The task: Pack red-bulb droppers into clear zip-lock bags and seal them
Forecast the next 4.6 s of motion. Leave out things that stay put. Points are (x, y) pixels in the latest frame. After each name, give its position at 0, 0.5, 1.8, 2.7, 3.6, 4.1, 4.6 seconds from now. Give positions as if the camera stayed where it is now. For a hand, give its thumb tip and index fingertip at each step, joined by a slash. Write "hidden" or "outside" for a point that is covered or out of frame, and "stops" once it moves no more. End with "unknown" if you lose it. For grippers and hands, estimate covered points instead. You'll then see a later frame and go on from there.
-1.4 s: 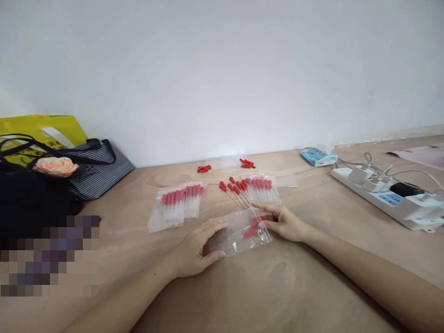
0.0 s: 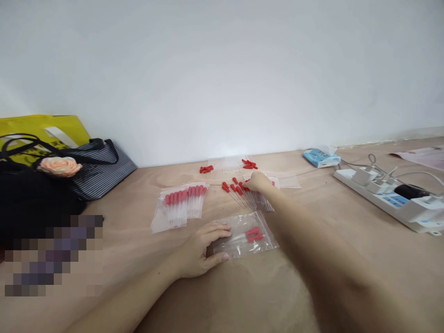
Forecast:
red-bulb dropper: (250, 190) (253, 182) (265, 215) (256, 224) (247, 235) hidden hidden
left hand: (227, 257)/(234, 236) (227, 258)/(233, 238) (227, 256)/(235, 231) (227, 256)/(235, 227) (228, 256)/(236, 233) stops
right hand: (243, 186)/(250, 184) (249, 175)/(252, 180) (273, 206)/(272, 204) (265, 222)/(258, 222) (269, 229)/(265, 233) (249, 186)/(248, 182) (240, 184)/(242, 184)

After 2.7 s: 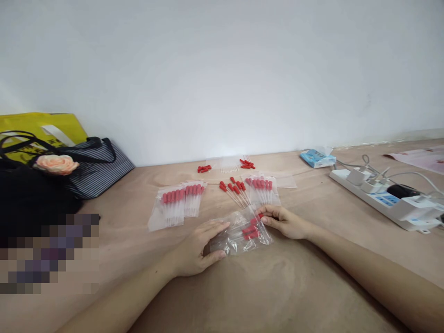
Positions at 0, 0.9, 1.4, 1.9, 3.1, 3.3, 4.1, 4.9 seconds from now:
red-bulb dropper: (252, 222) (243, 233) hidden hidden hidden hidden hidden hidden
red-bulb dropper: (245, 194) (245, 194) (245, 194) (249, 189) (257, 222) (245, 230) (240, 227) (240, 227)
red-bulb dropper: (241, 192) (241, 192) (241, 192) (241, 192) (241, 192) (241, 192) (241, 192) (252, 187)
right hand: (261, 220)/(255, 221) (265, 228)/(261, 231) (247, 186)/(246, 181) (238, 184)/(239, 184) (263, 223)/(261, 215) (259, 229)/(259, 220) (256, 198)/(255, 196) (252, 185)/(253, 176)

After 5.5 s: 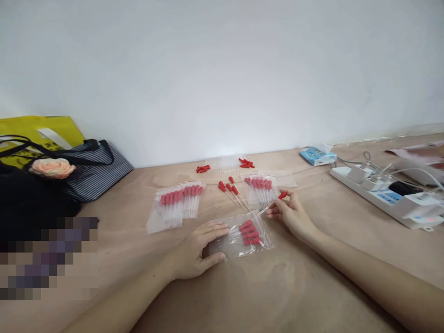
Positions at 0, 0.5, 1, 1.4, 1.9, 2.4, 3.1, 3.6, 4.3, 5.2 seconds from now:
red-bulb dropper: (274, 203) (265, 207) (254, 215) (253, 215) (248, 222) (242, 229) hidden hidden hidden hidden
right hand: (272, 198)/(280, 193) (268, 203)/(273, 205) (265, 204)/(261, 210) (262, 201)/(257, 210) (258, 214)/(252, 217) (258, 223)/(260, 219) (257, 222)/(254, 218) (256, 224)/(257, 217) (252, 220)/(251, 213) (250, 219)/(250, 213)

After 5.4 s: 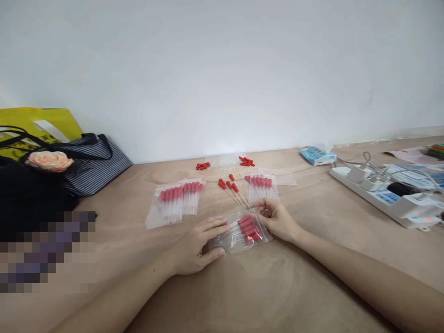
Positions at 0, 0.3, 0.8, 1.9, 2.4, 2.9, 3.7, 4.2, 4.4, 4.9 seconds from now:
clear zip-lock bag: (240, 231) (238, 233) (239, 233) (252, 220) (277, 192) stops
clear zip-lock bag: (283, 179) (283, 179) (283, 179) (283, 179) (281, 178) (289, 178) (228, 248) (231, 246) (225, 246) (224, 238)
left hand: (223, 251)/(233, 230) (221, 251)/(232, 229) (222, 252)/(232, 228) (235, 242)/(236, 216) (214, 243)/(221, 226) (214, 244)/(221, 226) (215, 233)/(215, 216) (231, 267)/(233, 230) (214, 263)/(224, 229) (226, 269)/(229, 232)
right hand: (251, 217)/(252, 209) (252, 219)/(249, 213) (255, 233)/(250, 215) (267, 196)/(270, 196) (268, 173)/(270, 172) (286, 171)/(289, 174) (234, 227)/(232, 221) (250, 204)/(248, 201) (259, 204)/(256, 201) (244, 196)/(243, 193)

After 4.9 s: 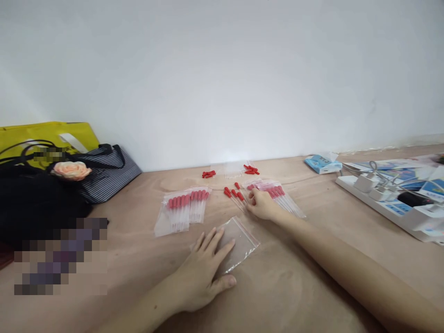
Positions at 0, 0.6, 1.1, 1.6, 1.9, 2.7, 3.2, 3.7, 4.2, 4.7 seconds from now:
clear zip-lock bag: (232, 247) (235, 244) (235, 245) (236, 244) (239, 238) (236, 242) (235, 241) (240, 241) stops
red-bulb dropper: (246, 203) (272, 202) (268, 210) (269, 210) (258, 221) (247, 240) (243, 241) stops
red-bulb dropper: (241, 191) (241, 191) (241, 191) (241, 191) (241, 191) (241, 191) (241, 191) (241, 191) (242, 187) (276, 210)
left hand: (234, 279)/(236, 241) (226, 262)/(229, 238) (228, 263)/(229, 237) (229, 263)/(230, 234) (232, 260)/(234, 231) (228, 259)/(234, 237) (222, 257)/(229, 240) stops
right hand: (250, 204)/(249, 201) (267, 203)/(275, 186) (265, 207)/(272, 195) (268, 205)/(272, 198) (262, 217)/(263, 213) (256, 245)/(259, 241) (252, 242)/(255, 243) (257, 204)/(256, 208) (241, 192)/(244, 180) (273, 209)/(275, 192)

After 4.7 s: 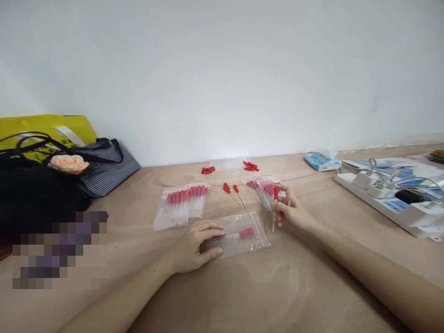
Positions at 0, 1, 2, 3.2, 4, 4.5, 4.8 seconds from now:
red-bulb dropper: (275, 205) (246, 227) (239, 233) stops
red-bulb dropper: (240, 197) (240, 197) (244, 185) (254, 217) (239, 229) stops
red-bulb dropper: (232, 196) (232, 196) (232, 196) (232, 196) (232, 196) (238, 193) (252, 198)
left hand: (220, 251)/(227, 237) (220, 250)/(225, 226) (220, 254)/(226, 232) stops
right hand: (272, 204)/(274, 188) (252, 224)/(259, 222) (238, 184)/(238, 187) (257, 214)/(263, 211) (251, 197)/(249, 198) (239, 196)/(239, 196) (255, 202)/(254, 200)

